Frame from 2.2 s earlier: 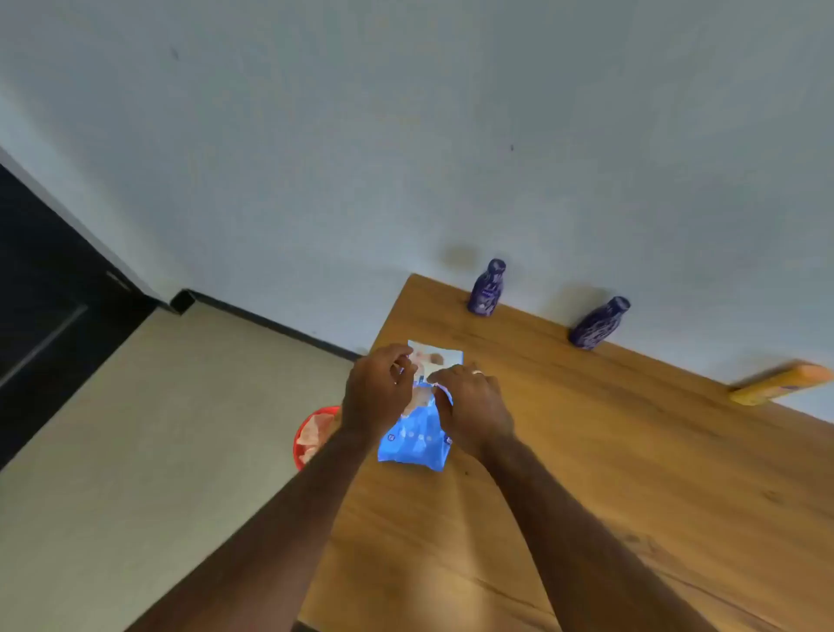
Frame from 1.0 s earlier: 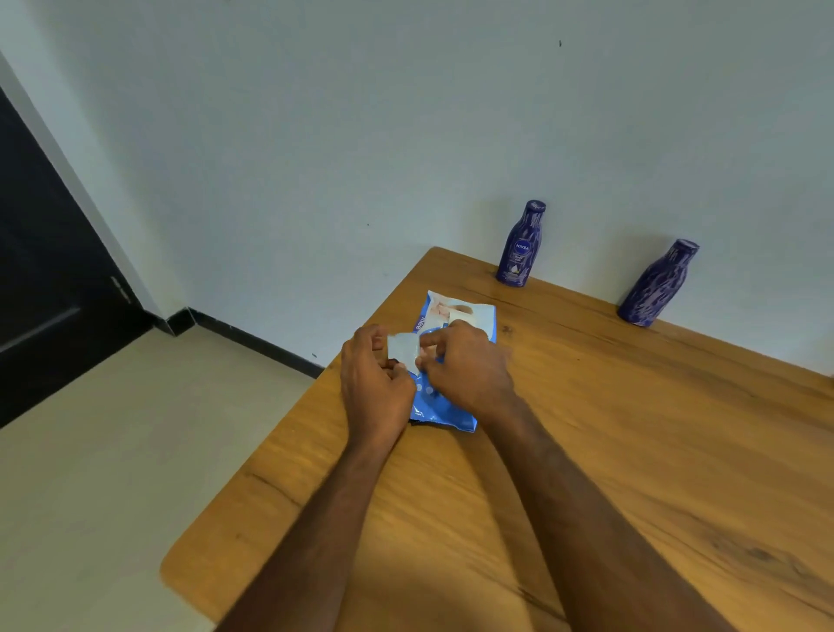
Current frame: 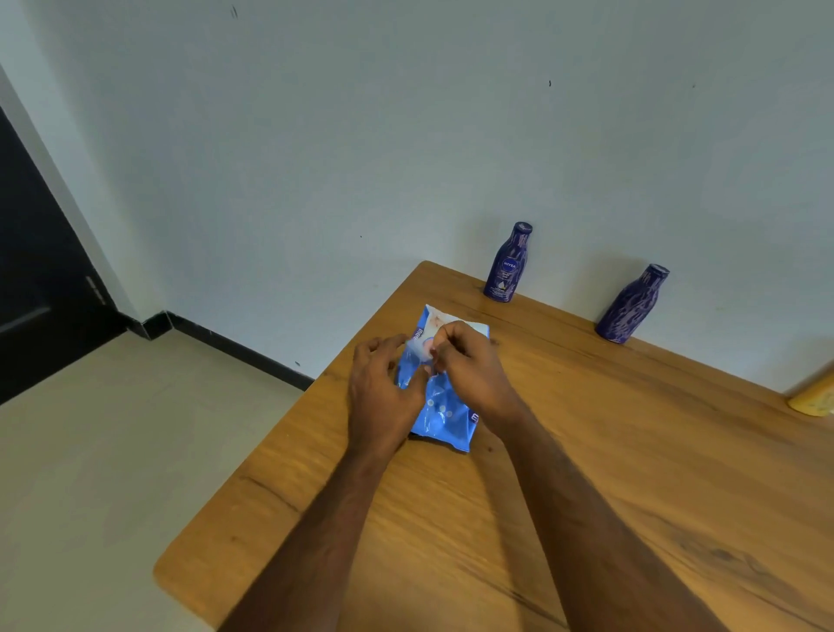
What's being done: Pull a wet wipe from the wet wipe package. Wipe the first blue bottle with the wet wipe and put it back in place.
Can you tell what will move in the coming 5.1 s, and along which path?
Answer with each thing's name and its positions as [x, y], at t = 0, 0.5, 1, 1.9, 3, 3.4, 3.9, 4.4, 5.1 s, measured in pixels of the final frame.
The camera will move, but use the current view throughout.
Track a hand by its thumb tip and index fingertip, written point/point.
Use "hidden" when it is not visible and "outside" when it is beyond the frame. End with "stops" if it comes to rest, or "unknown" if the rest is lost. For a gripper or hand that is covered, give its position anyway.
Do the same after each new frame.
pink wet wipe: hidden hidden [428, 351] [436, 333] [548, 332] [594, 339] [567, 354] [561, 342] [571, 331]
left hand: [424, 364]/[408, 337] [429, 361]/[418, 331] [447, 360]/[429, 344] [429, 361]/[415, 358] [528, 345]/[517, 301] [532, 307]/[547, 299] [562, 312]/[545, 302] [577, 283]/[573, 270] [523, 268]/[501, 249]
right hand: [441, 339]/[434, 352] [443, 349]/[430, 351] [444, 337]/[430, 356] [434, 349]/[438, 345] [562, 295]/[551, 279] [630, 336]/[622, 324] [609, 360]/[596, 353] [574, 324]/[567, 322] [592, 326]/[591, 312]

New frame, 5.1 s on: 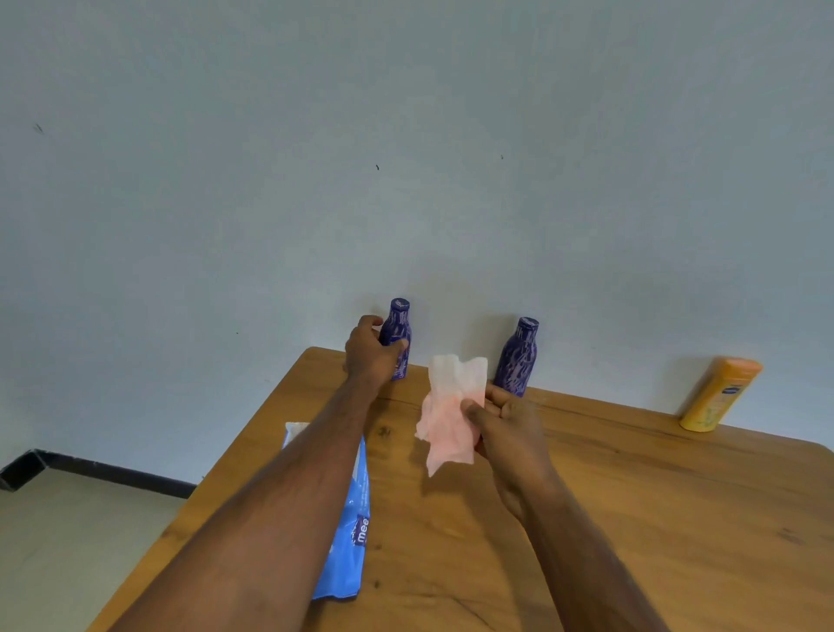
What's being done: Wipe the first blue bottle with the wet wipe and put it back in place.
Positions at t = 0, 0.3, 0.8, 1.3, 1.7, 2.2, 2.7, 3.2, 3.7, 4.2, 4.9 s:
pink wet wipe: [450, 410] [491, 433] [557, 499] [545, 543] [546, 542] [532, 526] [502, 492] [488, 482] [496, 475] [497, 493] [504, 478]
dark blue Nivea bottle: [396, 339] [437, 360] [488, 577] [480, 579] [483, 580] [477, 576] [473, 566] [469, 548] [472, 543] [474, 527] [486, 553]
left hand: [405, 341]/[380, 324] [444, 360]/[431, 346] [510, 558]/[514, 542] [509, 559]/[507, 541] [508, 559]/[511, 547] [508, 556]/[505, 539] [496, 530]/[500, 528] [477, 507]/[494, 511] [478, 497]/[499, 504] [488, 501]/[494, 474] [499, 506]/[522, 523]
right hand: [467, 402]/[467, 384] [502, 441]/[502, 409] [566, 522]/[544, 506] [560, 520]/[538, 503] [565, 519]/[537, 501] [559, 519]/[532, 497] [508, 537]/[502, 483] [500, 540]/[504, 483] [510, 539]/[514, 481] [494, 542]/[517, 487] [515, 528]/[521, 473]

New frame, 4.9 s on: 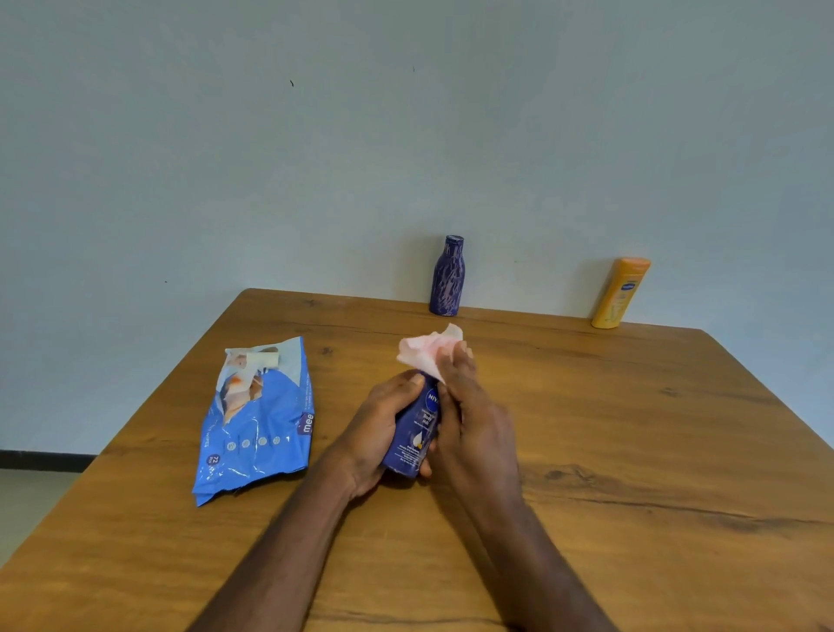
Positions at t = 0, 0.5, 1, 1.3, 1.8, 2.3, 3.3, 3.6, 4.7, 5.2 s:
pink wet wipe: [430, 351] [465, 380] [536, 337] [451, 362] [446, 371] [451, 366] [472, 385] [459, 366] [440, 355] [443, 355]
dark blue Nivea bottle: [418, 417] [453, 420] [449, 405] [432, 401] [424, 405] [427, 400] [426, 407] [424, 407] [430, 418] [431, 421]
left hand: [427, 375]/[450, 391] [475, 424]/[478, 397] [472, 417]/[461, 382] [457, 412]/[435, 362] [448, 404]/[426, 362] [452, 397]/[429, 365] [423, 371]/[466, 407] [420, 370]/[456, 403] [427, 375]/[458, 408] [432, 375]/[456, 413]
right hand: [441, 391]/[444, 345] [491, 374]/[475, 396] [557, 361]/[538, 348] [465, 395]/[445, 363] [456, 402]/[434, 371] [474, 393]/[454, 359] [473, 378]/[446, 382] [463, 387]/[444, 366] [463, 392]/[453, 350] [466, 386]/[455, 348]

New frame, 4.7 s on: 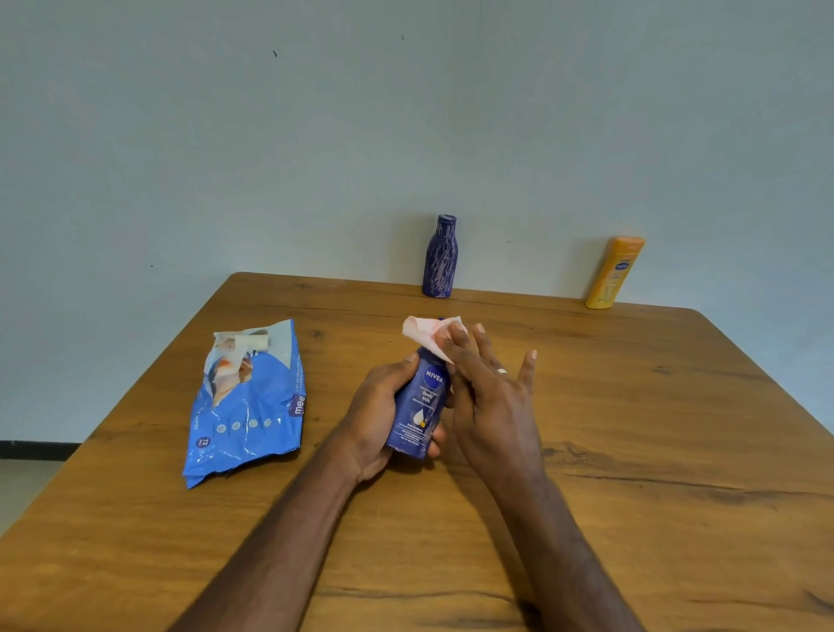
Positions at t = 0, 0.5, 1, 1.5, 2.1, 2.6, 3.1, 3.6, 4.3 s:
pink wet wipe: [431, 334] [435, 334] [475, 392] [501, 345] [480, 340] [498, 362] [489, 345] [462, 349] [458, 355]
dark blue Nivea bottle: [422, 397] [423, 400] [427, 399] [435, 424] [430, 416] [435, 406] [440, 391] [431, 390] [436, 404]
left hand: [419, 354]/[450, 387] [424, 354]/[448, 392] [428, 363]/[476, 404] [447, 387]/[483, 435] [433, 374]/[472, 413] [447, 380]/[455, 398] [467, 413]/[445, 355] [460, 388]/[450, 367] [460, 384]/[457, 391]
right hand: [455, 370]/[445, 329] [458, 364]/[447, 327] [474, 349]/[440, 356] [513, 335]/[489, 332] [502, 344]/[481, 366] [514, 344]/[488, 340] [509, 355]/[485, 360] [477, 377]/[453, 351] [482, 376]/[457, 352]

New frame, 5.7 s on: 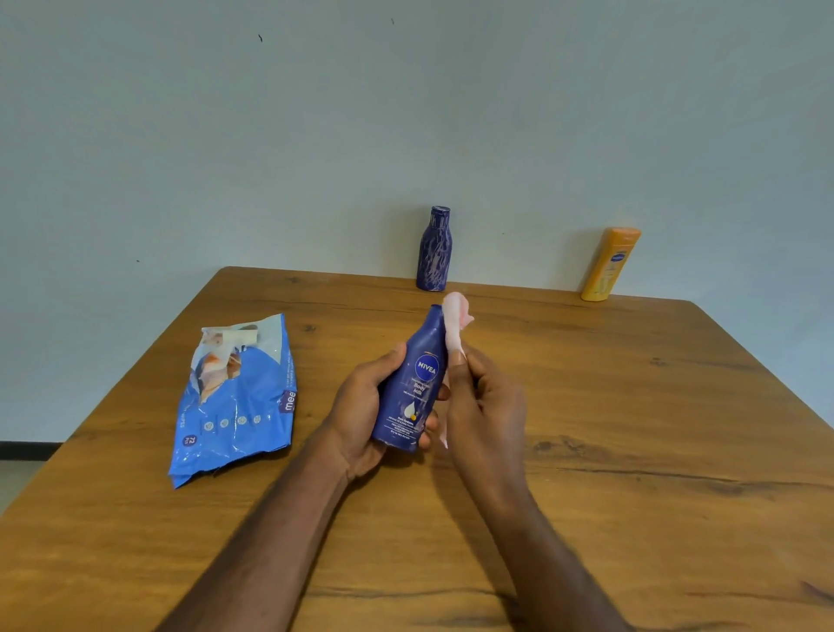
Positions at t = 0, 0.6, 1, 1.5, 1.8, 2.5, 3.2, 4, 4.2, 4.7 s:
pink wet wipe: [455, 328] [403, 355] [395, 355] [418, 341] [390, 365] [495, 371] [378, 382] [367, 371] [375, 377] [386, 381]
dark blue Nivea bottle: [414, 382] [411, 381] [393, 372] [408, 383] [399, 382] [402, 375] [384, 359] [384, 357] [375, 352] [397, 354]
left hand: [409, 343]/[450, 373] [409, 347]/[440, 350] [388, 339]/[426, 351] [406, 347]/[442, 367] [400, 348]/[432, 354] [385, 340]/[430, 367] [370, 341]/[405, 352] [366, 339]/[407, 346] [359, 335]/[396, 342] [383, 345]/[416, 344]
right hand: [458, 355]/[436, 362] [426, 386]/[413, 340] [422, 388]/[407, 348] [441, 378]/[430, 334] [406, 397]/[388, 362] [522, 344]/[501, 356] [398, 410]/[372, 382] [394, 405]/[372, 367] [414, 407]/[390, 374] [422, 398]/[396, 368]

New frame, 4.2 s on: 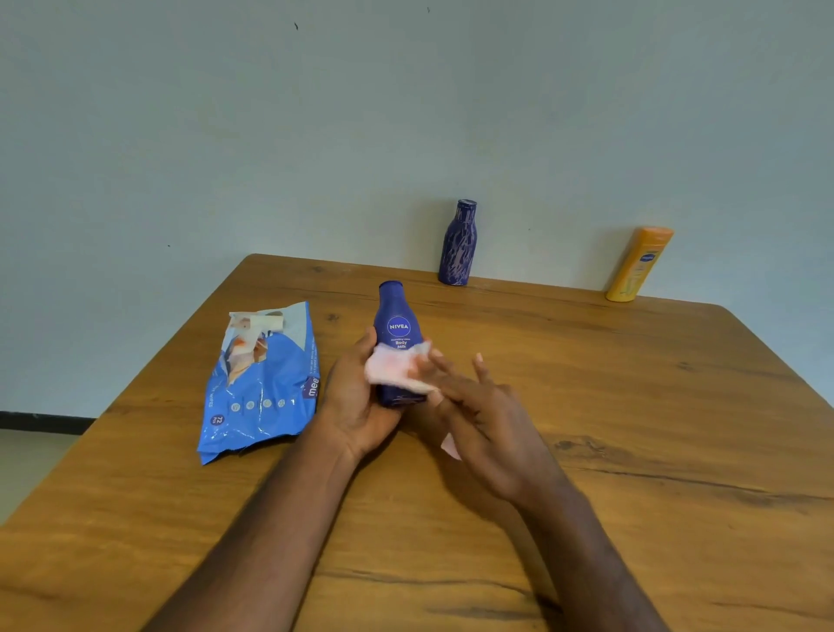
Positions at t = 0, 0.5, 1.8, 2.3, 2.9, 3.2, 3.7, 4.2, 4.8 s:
pink wet wipe: [399, 367] [410, 371] [421, 336] [452, 314] [398, 342] [427, 328] [435, 329] [468, 340] [396, 336]
dark blue Nivea bottle: [399, 343] [421, 345] [431, 363] [441, 362] [427, 356] [432, 359] [428, 355] [420, 348] [413, 349]
left hand: [383, 325]/[419, 334] [407, 336]/[440, 337] [419, 344]/[448, 343] [424, 342]/[452, 343] [420, 346]/[448, 342] [417, 340]/[449, 335] [409, 334]/[441, 333] [401, 330]/[434, 333] [414, 339]/[437, 334]
right hand: [437, 398]/[414, 365] [445, 390]/[420, 359] [449, 370]/[431, 330] [461, 361]/[460, 318] [429, 384]/[413, 337] [450, 371]/[442, 325] [458, 368]/[448, 323] [495, 353]/[474, 360] [416, 380]/[405, 333]

